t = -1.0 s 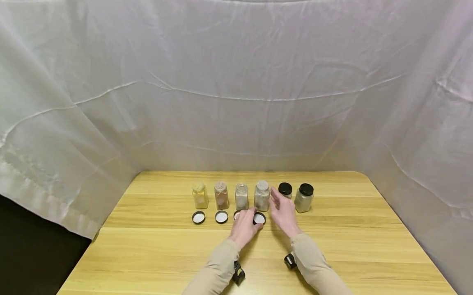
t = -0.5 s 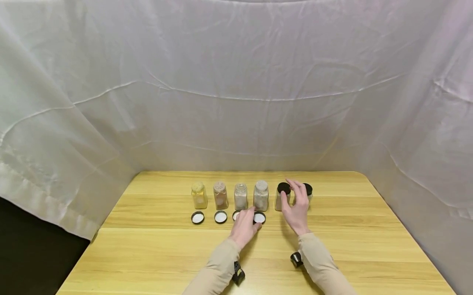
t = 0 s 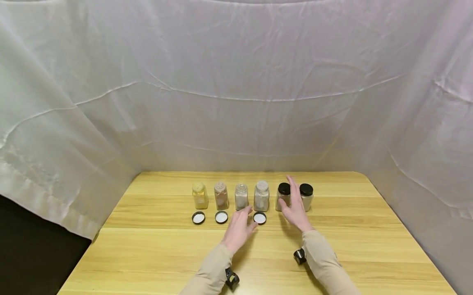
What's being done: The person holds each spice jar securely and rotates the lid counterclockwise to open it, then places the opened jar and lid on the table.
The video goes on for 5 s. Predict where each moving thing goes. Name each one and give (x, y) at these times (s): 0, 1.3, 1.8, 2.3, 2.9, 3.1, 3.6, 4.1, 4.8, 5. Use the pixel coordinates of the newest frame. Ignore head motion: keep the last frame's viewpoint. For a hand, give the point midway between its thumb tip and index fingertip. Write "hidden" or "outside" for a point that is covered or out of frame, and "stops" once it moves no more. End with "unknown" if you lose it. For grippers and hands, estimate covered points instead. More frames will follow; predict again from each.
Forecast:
glass spice jar with grey-brown powder: (283, 199) (281, 215) (274, 223) (261, 228) (255, 231) stops
black jar lid with white liner: (285, 188) (284, 203) (276, 212) (261, 216) (255, 217) stops
right hand: (285, 187) (283, 205) (276, 218) (261, 223) (255, 224) stops

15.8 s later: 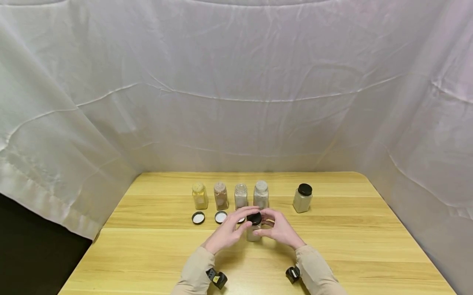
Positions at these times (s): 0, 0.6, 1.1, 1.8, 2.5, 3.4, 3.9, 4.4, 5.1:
glass spice jar with grey-brown powder: (253, 231) (253, 231) (254, 231) (254, 231) (254, 231) (253, 231) (254, 230) (261, 229) (279, 219)
right hand: (254, 225) (255, 224) (255, 224) (254, 225) (255, 224) (255, 224) (255, 225) (262, 225) (281, 215)

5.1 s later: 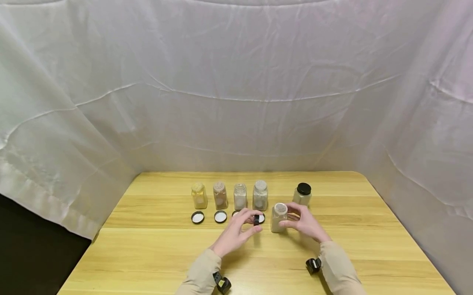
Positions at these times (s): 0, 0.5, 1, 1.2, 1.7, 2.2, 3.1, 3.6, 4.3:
glass spice jar with grey-brown powder: (279, 218) (283, 206) (281, 199) stops
black jar lid with white liner: (256, 220) (260, 225) (269, 224) (271, 222) (277, 219) (282, 218) stops
left hand: (264, 220) (266, 226) (273, 224) (275, 221) (280, 217) (283, 216) (277, 216) (270, 216) (259, 219)
right hand: (281, 214) (285, 201) (286, 194) (286, 193) (293, 198) (312, 192) (307, 191) (304, 193) (307, 202)

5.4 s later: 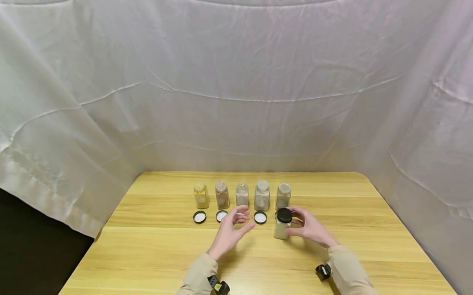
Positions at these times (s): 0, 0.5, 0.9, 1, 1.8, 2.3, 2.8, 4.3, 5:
glass spice jar with pale greenish powder: (282, 227) (262, 230) (254, 233) stops
black jar lid: (285, 215) (263, 217) (254, 218) stops
left hand: (253, 215) (256, 213) (259, 216) (260, 217) (261, 217) (262, 218) (263, 217) (260, 216) (259, 216)
right hand: (284, 221) (262, 224) (254, 225) stops

